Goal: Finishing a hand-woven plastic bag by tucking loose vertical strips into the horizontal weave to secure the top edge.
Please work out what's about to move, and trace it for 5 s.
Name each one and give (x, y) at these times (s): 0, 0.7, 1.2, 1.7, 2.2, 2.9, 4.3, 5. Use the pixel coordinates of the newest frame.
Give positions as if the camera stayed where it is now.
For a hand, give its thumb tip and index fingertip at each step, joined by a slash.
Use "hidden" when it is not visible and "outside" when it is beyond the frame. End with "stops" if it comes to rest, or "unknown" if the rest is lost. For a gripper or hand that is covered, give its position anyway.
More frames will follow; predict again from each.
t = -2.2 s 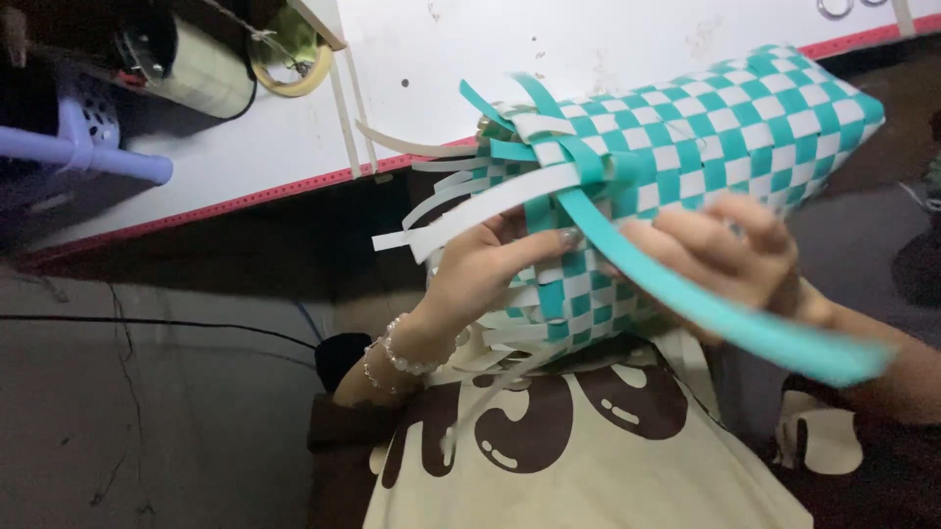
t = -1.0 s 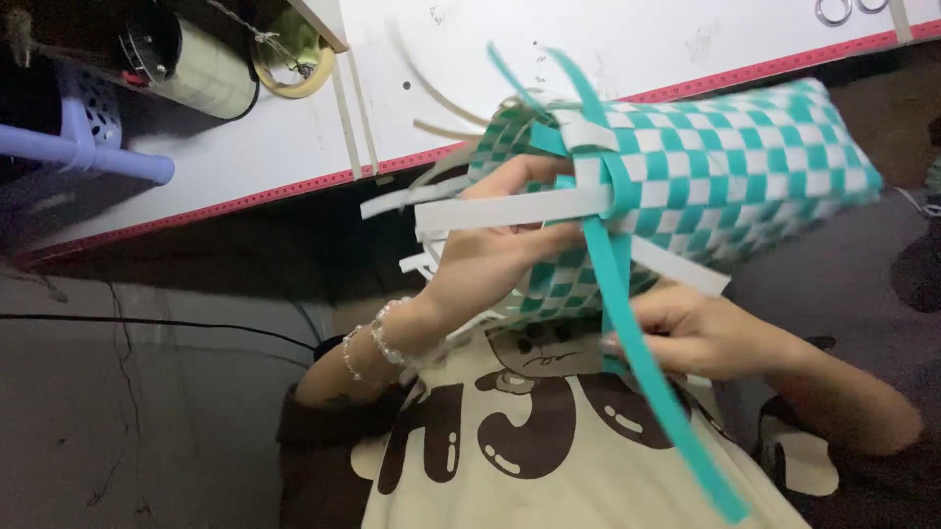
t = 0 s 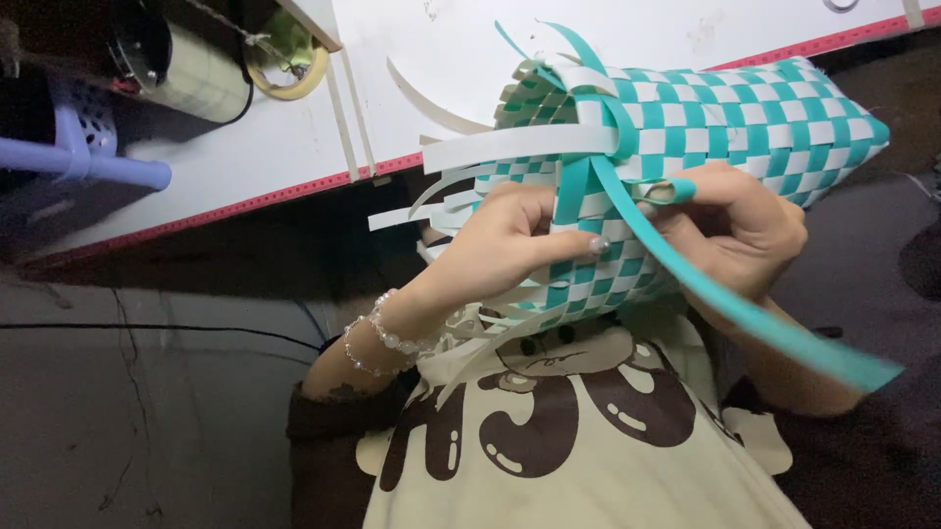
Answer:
teal and white checkered woven plastic bag: (682, 169) (689, 177) (682, 173) (678, 173) (683, 166) (668, 164) (652, 180) (670, 186)
left hand: (604, 242)/(577, 260) (603, 258)/(566, 274) (598, 259)/(567, 275) (596, 259)/(541, 275) (579, 242)/(576, 244) (576, 252)/(571, 238) (572, 316)/(493, 279) (572, 349)/(550, 345)
right hand: (648, 197)/(656, 188) (621, 227)/(650, 244) (626, 234)/(643, 220) (600, 210)/(616, 204) (611, 290)/(587, 288) (621, 309)/(603, 300) (607, 249)/(612, 274) (597, 322)/(625, 332)

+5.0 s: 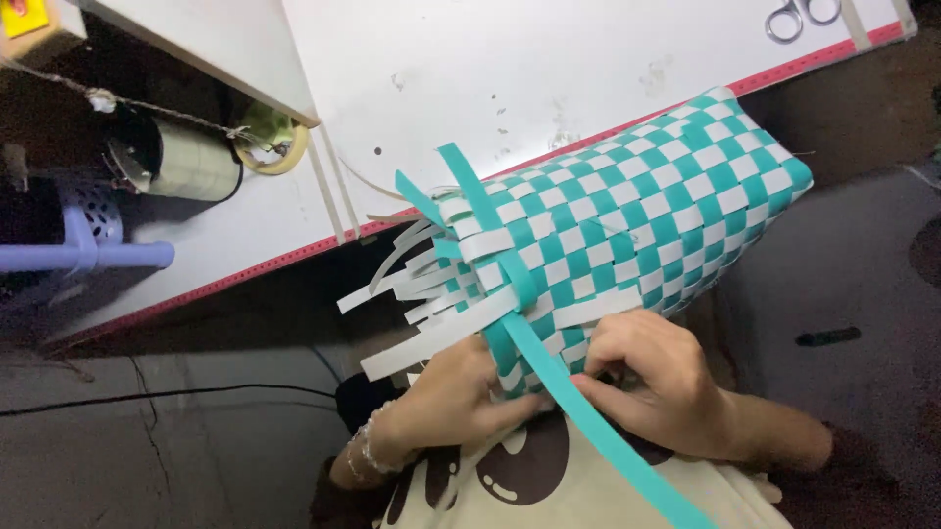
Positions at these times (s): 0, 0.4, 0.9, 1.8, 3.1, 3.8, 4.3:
teal and white checkered woven plastic bag: (625, 235) (624, 235) (608, 227) (595, 233) (637, 235) (615, 233) (592, 246)
left hand: (549, 400)/(531, 394) (551, 398)/(526, 395) (539, 387)/(531, 385) (545, 386)/(475, 378) (544, 400)/(522, 390) (559, 388)/(518, 381) (552, 394)/(481, 378)
right hand: (564, 376)/(594, 383) (567, 359)/(584, 372) (558, 344)/(569, 342) (561, 330)/(567, 336) (597, 395)/(584, 384) (589, 371)/(635, 408) (576, 413)/(627, 412)

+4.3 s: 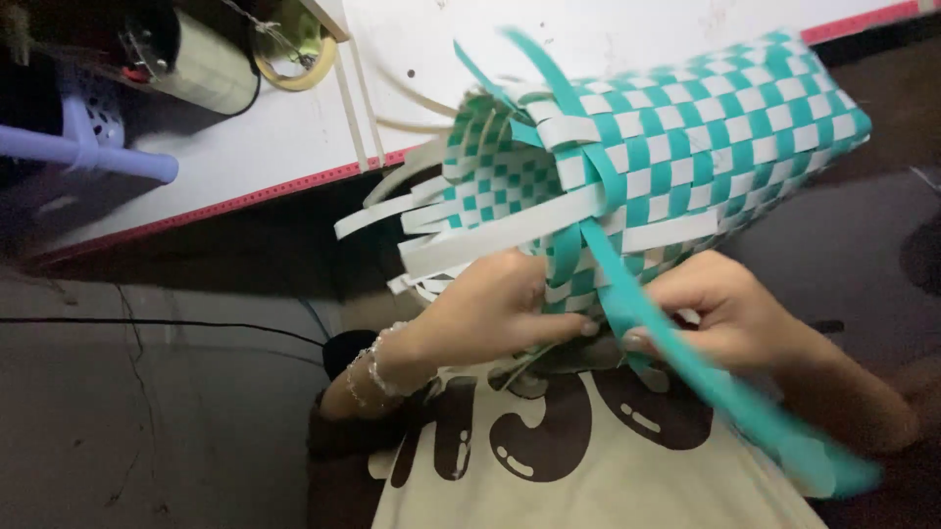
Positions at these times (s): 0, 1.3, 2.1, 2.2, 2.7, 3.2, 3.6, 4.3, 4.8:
left hand: (591, 327)/(520, 306) (579, 305)/(532, 305) (577, 317)/(542, 309) (582, 324)/(533, 316) (578, 319)/(499, 288) (560, 319)/(565, 297) (566, 319)/(539, 302) (568, 303)/(542, 296) (566, 297)/(573, 279)
right hand: (626, 339)/(673, 344) (611, 263)/(606, 274) (618, 288)/(601, 296) (607, 282)/(608, 295) (607, 259)/(610, 270) (608, 262)/(600, 264) (607, 283)/(567, 273) (592, 318)/(596, 266) (622, 257)/(599, 280)

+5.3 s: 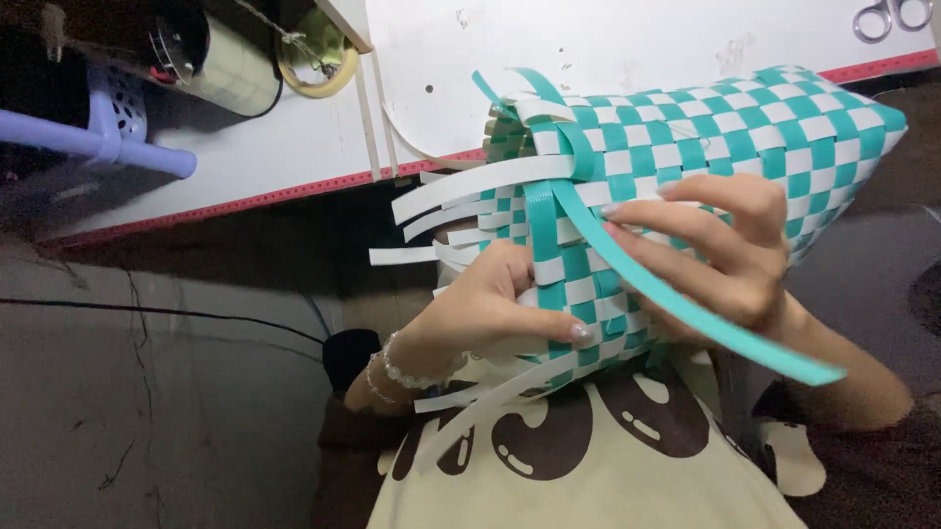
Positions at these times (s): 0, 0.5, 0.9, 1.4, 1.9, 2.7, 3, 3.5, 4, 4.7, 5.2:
teal and white checkered woven plastic bag: (675, 198) (671, 192) (676, 204) (671, 204) (659, 197) (648, 199) (638, 209) (645, 212) (640, 205) stops
left hand: (588, 332)/(576, 322) (577, 323)/(584, 305) (573, 332)/(571, 322) (571, 333)/(595, 270) (551, 353)/(568, 326) (541, 337)/(550, 259) (539, 326)/(531, 230) (534, 341)/(532, 267) (540, 339)/(535, 223) (544, 264)/(543, 222) (524, 228)/(533, 256)
right hand: (636, 260)/(605, 234) (598, 359)/(598, 291) (672, 349)/(660, 346) (633, 355)/(660, 295) (608, 384)/(561, 363) (593, 277)/(588, 246) (561, 340)/(526, 320) (556, 250)/(566, 246) (542, 251)/(586, 272) (558, 217)/(559, 227) (553, 278)/(547, 278)

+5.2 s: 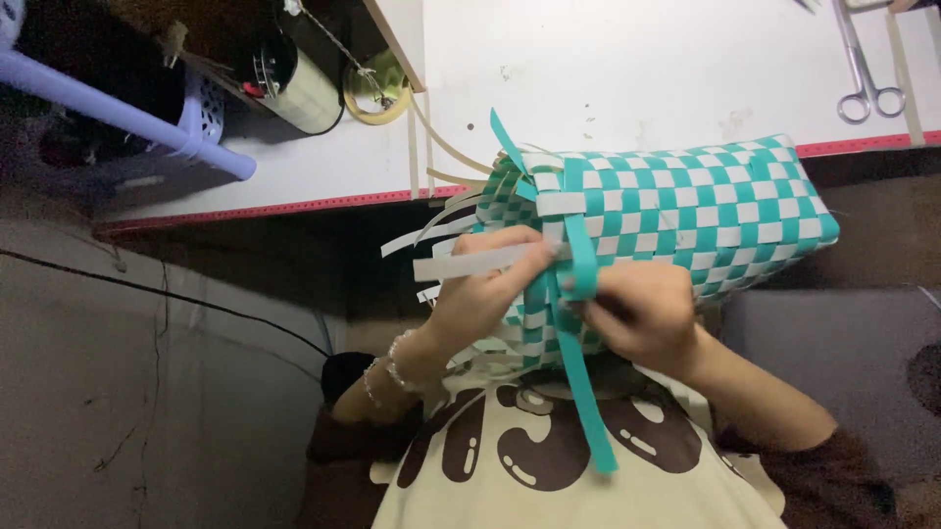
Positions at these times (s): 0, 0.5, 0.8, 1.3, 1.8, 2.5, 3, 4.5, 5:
left hand: (554, 241)/(558, 266) (554, 242)/(555, 273) (556, 236)/(545, 277) (569, 304)/(553, 272) (544, 265)/(554, 272) (549, 268)/(564, 237) (559, 275)/(566, 259) (539, 271)/(552, 268) (555, 277)/(554, 272)
right hand: (574, 289)/(569, 288) (613, 350)/(582, 341) (594, 370)/(575, 355) (669, 250)/(672, 235) (686, 228)/(693, 216) (601, 366)/(599, 358) (633, 347)/(660, 333) (664, 282)/(683, 269) (664, 283)/(682, 270)

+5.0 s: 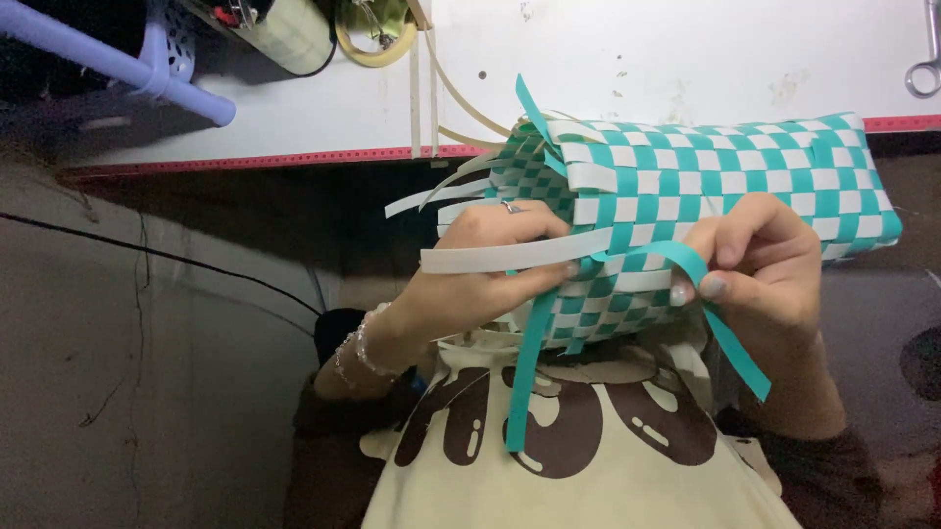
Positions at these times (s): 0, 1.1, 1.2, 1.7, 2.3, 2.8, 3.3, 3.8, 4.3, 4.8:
teal and white checkered woven plastic bag: (688, 216) (696, 231) (697, 229) (700, 225) (707, 214) (757, 202) (792, 206) (791, 212) (801, 219) (802, 222)
left hand: (579, 266)/(577, 259) (557, 293)/(605, 282) (582, 293)/(605, 291) (658, 292)/(694, 279) (694, 290)/(741, 250) (653, 238)/(676, 234) (667, 253)/(661, 250) (662, 260)/(667, 263) (657, 253)/(673, 263) (664, 251)/(689, 256)
right hand: (705, 280)/(727, 266) (620, 319)/(618, 290) (640, 301)/(626, 297) (738, 300)/(747, 309) (777, 279)/(812, 257) (718, 216)/(713, 210) (712, 215)/(715, 214) (691, 257)/(673, 228) (713, 260)/(754, 222) (715, 251)/(745, 230)

